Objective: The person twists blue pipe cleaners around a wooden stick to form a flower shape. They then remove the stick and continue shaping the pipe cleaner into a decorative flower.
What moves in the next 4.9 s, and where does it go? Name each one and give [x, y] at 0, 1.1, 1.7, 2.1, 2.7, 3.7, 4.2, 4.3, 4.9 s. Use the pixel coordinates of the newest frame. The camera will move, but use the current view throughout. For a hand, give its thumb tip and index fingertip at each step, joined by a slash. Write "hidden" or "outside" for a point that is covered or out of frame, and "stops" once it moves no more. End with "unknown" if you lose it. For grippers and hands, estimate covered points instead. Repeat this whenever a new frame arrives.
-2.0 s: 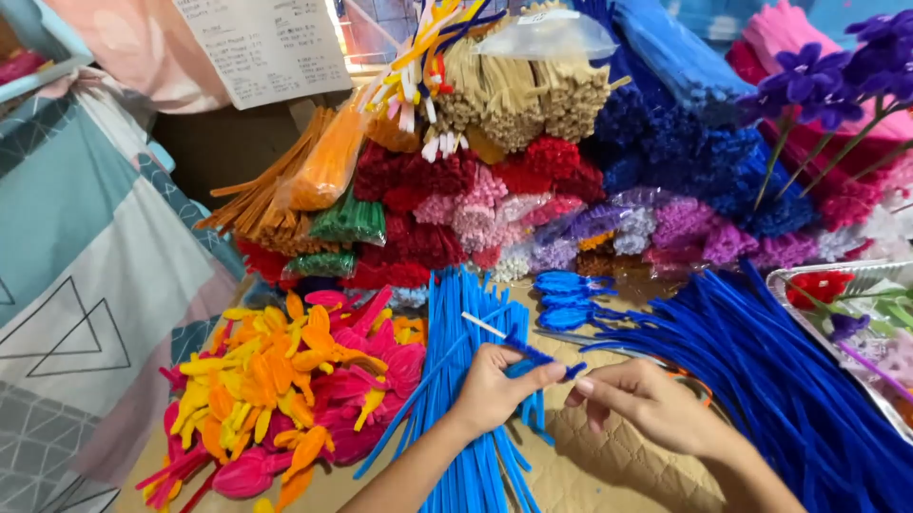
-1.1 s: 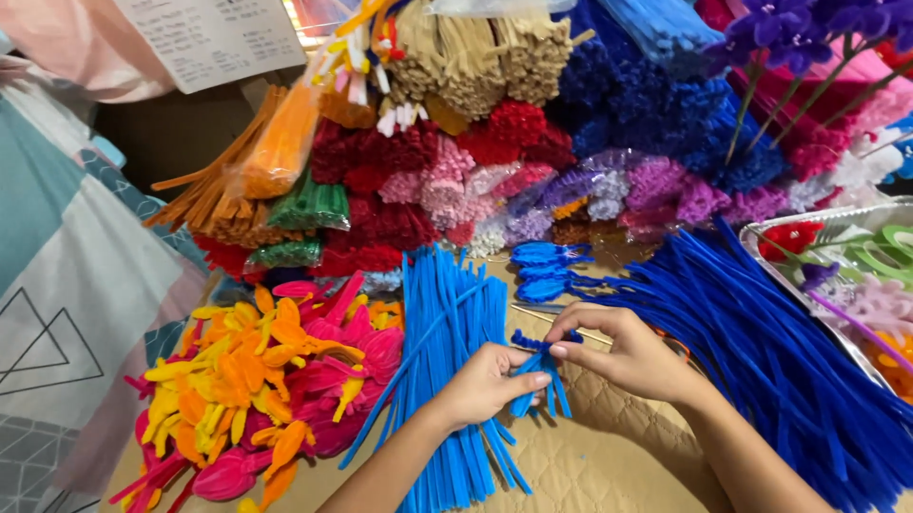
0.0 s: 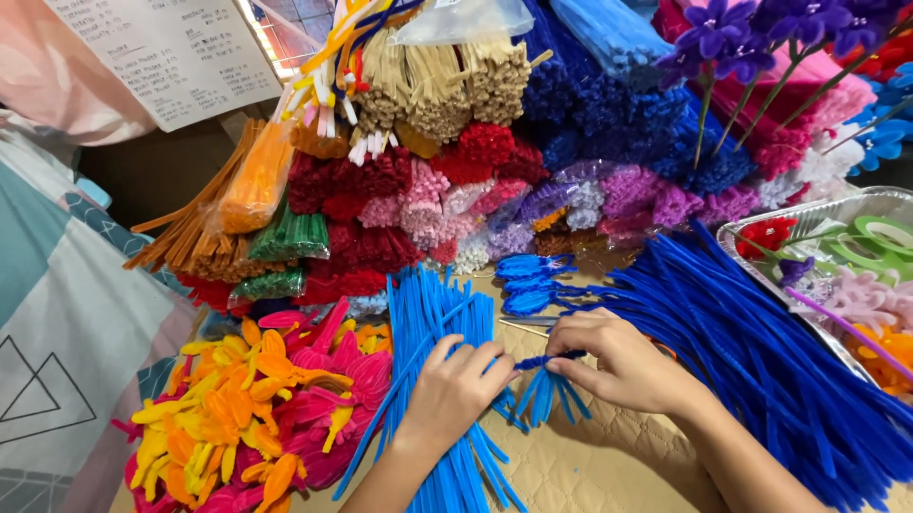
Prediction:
dark and light blue pipe cleaner petal: [542, 373] [584, 337] [544, 377] [479, 332] [501, 356] [527, 381] [527, 396] [530, 398] [520, 402]
left hand: [518, 368]/[504, 366] [520, 394]/[491, 379] [540, 382]/[541, 367] [448, 320]/[448, 329] [487, 346]/[484, 364] [536, 379]/[533, 366] [543, 405]/[546, 426] [544, 406]/[521, 429] [551, 418]/[559, 412]
right hand: [546, 363]/[553, 369] [601, 314]/[609, 326] [558, 351]/[553, 350] [575, 328]/[558, 308] [545, 358]/[546, 356] [544, 372]/[544, 376] [534, 392]/[535, 393] [539, 391]/[544, 397] [526, 396]/[523, 397]

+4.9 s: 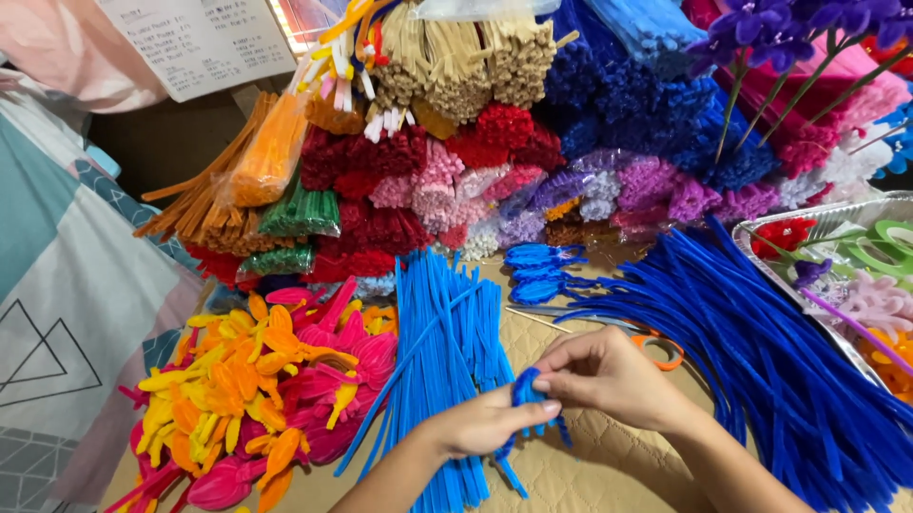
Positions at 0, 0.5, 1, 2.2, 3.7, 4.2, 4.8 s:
dark and light blue pipe cleaner petal: [528, 390] [555, 448] [558, 456] [545, 416] [490, 364] [480, 359] [476, 360]
left hand: [558, 408]/[565, 403] [584, 471]/[580, 501] [584, 478]/[580, 507] [584, 441]/[614, 454] [526, 350]/[540, 305] [503, 337]/[519, 291] [490, 337]/[497, 289]
right hand: [535, 385]/[533, 386] [564, 431]/[540, 430] [574, 449]/[545, 438] [572, 408]/[567, 401] [546, 359]/[533, 355] [518, 394]/[516, 341] [512, 394]/[510, 339]

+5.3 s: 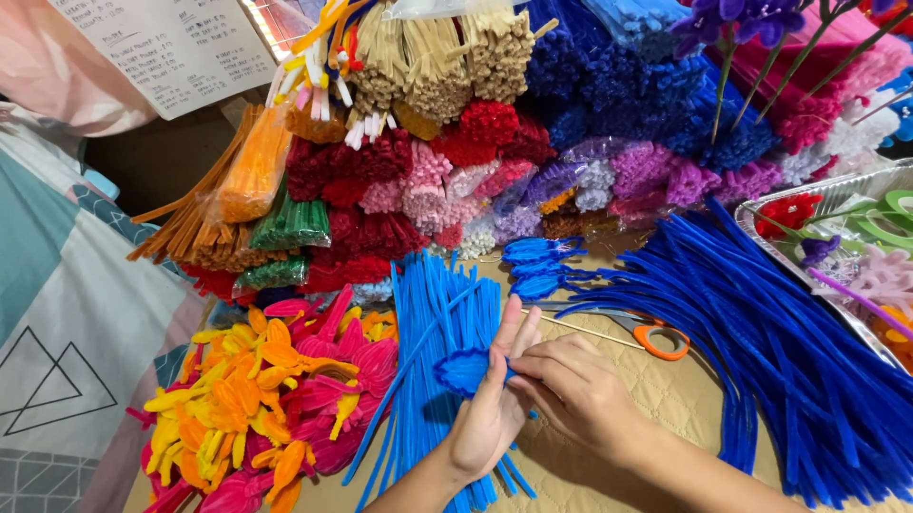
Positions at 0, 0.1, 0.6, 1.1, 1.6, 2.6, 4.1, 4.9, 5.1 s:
dark and light blue pipe cleaner petal: [469, 372] [470, 373] [486, 358] [524, 403] [533, 459] [565, 444] [536, 437] [534, 277] [530, 289]
left hand: [496, 348]/[516, 302] [499, 350]/[522, 304] [484, 345]/[498, 312] [532, 393]/[542, 394] [565, 447]/[548, 457] [570, 470]/[557, 453] [543, 438]/[528, 442] [516, 296]/[511, 274] [523, 304]/[520, 304]
right hand: [511, 381]/[513, 366] [516, 381]/[514, 367] [530, 362]/[530, 347] [563, 386]/[548, 384] [572, 447]/[565, 441] [562, 422]/[566, 419] [553, 432]/[556, 426] [546, 321]/[553, 330] [531, 339]/[539, 341]

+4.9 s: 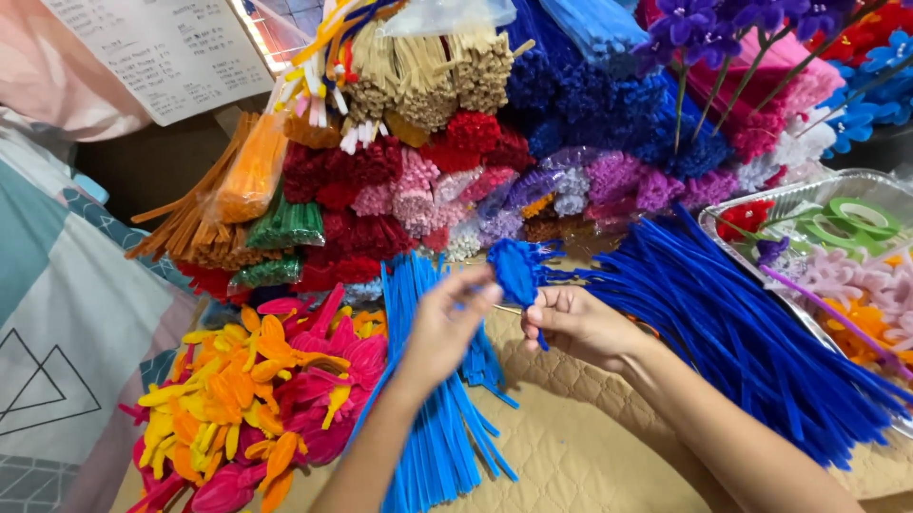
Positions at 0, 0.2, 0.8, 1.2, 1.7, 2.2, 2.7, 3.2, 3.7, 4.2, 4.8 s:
dark and light blue pipe cleaner petal: [514, 274] [511, 286] [499, 295] [514, 262] stops
short light blue pipe cleaner: hidden hidden hidden hidden hidden [476, 293] [508, 316] [497, 313] [471, 303] [493, 310] [489, 319]
left hand: [497, 289]/[492, 270] [504, 298]/[501, 299] [501, 304]/[492, 295] [454, 288]/[436, 271] [446, 286]/[433, 269] [471, 297]/[466, 284] [496, 317]/[503, 310] [495, 309]/[495, 306] [434, 283]/[438, 281] [484, 301]/[493, 295] [465, 298]/[471, 293]
right hand: [525, 313]/[531, 322] [511, 331]/[519, 333] [523, 310]/[522, 310] [531, 244]/[537, 232] [544, 338]/[540, 328] [508, 348]/[522, 358] [527, 335]/[521, 314] [511, 325]/[509, 342] [512, 322]/[522, 353] [502, 321]/[502, 331] [497, 331]/[500, 341]

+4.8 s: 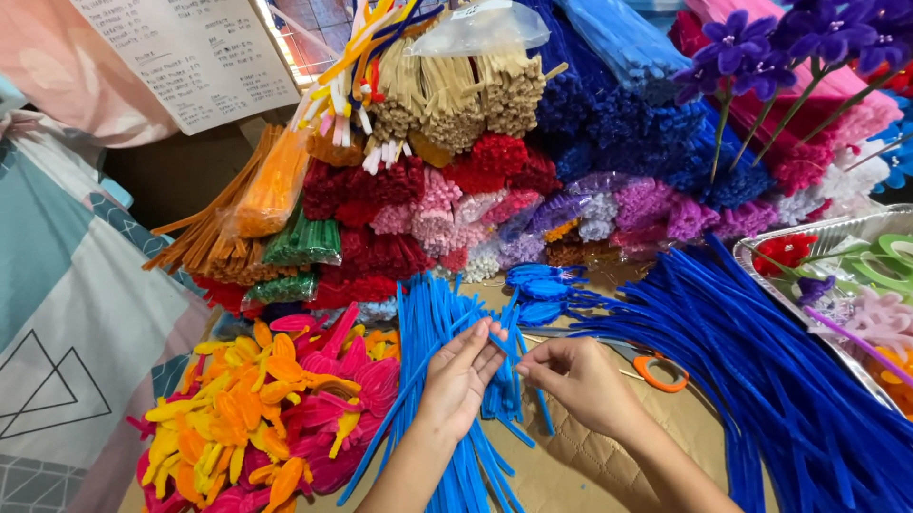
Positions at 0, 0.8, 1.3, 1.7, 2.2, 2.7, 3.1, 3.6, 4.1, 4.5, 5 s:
short light blue pipe cleaner: [509, 352] [530, 359] [537, 365] [508, 338] [504, 339] [456, 329] [460, 346] [435, 331] [459, 339] [493, 364] [446, 348]
short light blue pipe cleaner: [544, 403] [544, 403] [544, 403] [544, 403] [544, 403] [580, 390] [544, 401] [505, 345] [539, 362] [550, 383] [510, 339]
left hand: [484, 328]/[490, 321] [489, 331]/[494, 321] [508, 340]/[511, 334] [472, 324]/[478, 320] [473, 323]/[476, 322] [472, 322]/[476, 323] [496, 327]/[499, 317] [465, 312]/[469, 306] [501, 331]/[500, 327] [540, 352]/[540, 347] [476, 324]/[475, 323]
right hand: [518, 366]/[520, 377] [564, 320]/[548, 306] [528, 344]/[532, 333] [515, 359]/[523, 329] [521, 355]/[521, 330] [572, 384]/[577, 391] [524, 386]/[523, 392] [543, 373]/[537, 376] [583, 334]/[563, 318] [544, 363]/[535, 306] [523, 356]/[527, 337]

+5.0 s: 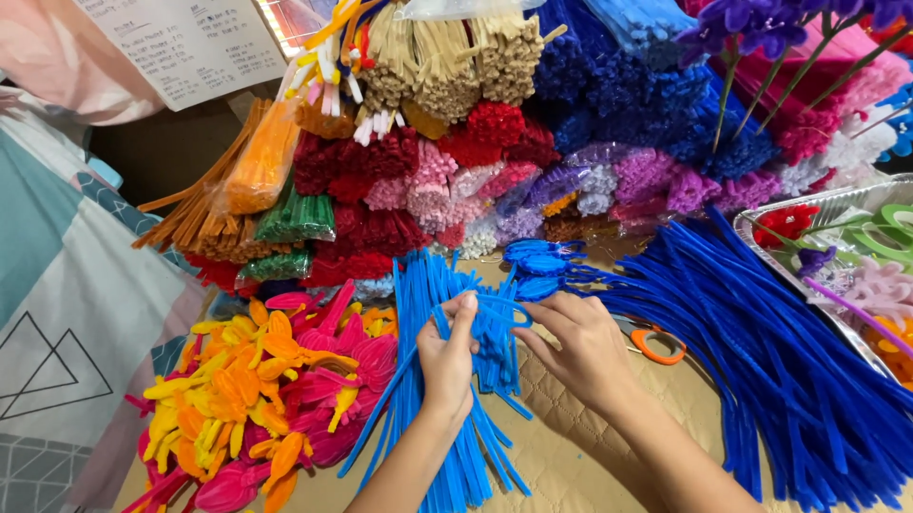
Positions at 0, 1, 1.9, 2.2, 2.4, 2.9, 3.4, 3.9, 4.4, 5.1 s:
short light blue pipe cleaner: hidden hidden [521, 346] [488, 313] [472, 305] [536, 349] [507, 317] [502, 310] [501, 315] [509, 328]
left hand: [472, 298]/[472, 297] [490, 325]/[480, 322] [490, 299]/[496, 290] [451, 287]/[453, 287] [413, 277]/[422, 277] [515, 314]/[510, 312] [477, 298]/[477, 297] [470, 297]/[471, 299] [476, 295]/[477, 291] [517, 319]/[509, 318]
right hand: [520, 329]/[524, 310] [531, 327]/[533, 315] [513, 343]/[507, 347] [513, 337]/[510, 332] [523, 329]/[516, 325] [544, 310]/[551, 264] [515, 332]/[516, 309] [516, 326]/[521, 309] [520, 331]/[520, 328] [526, 341]/[519, 336]

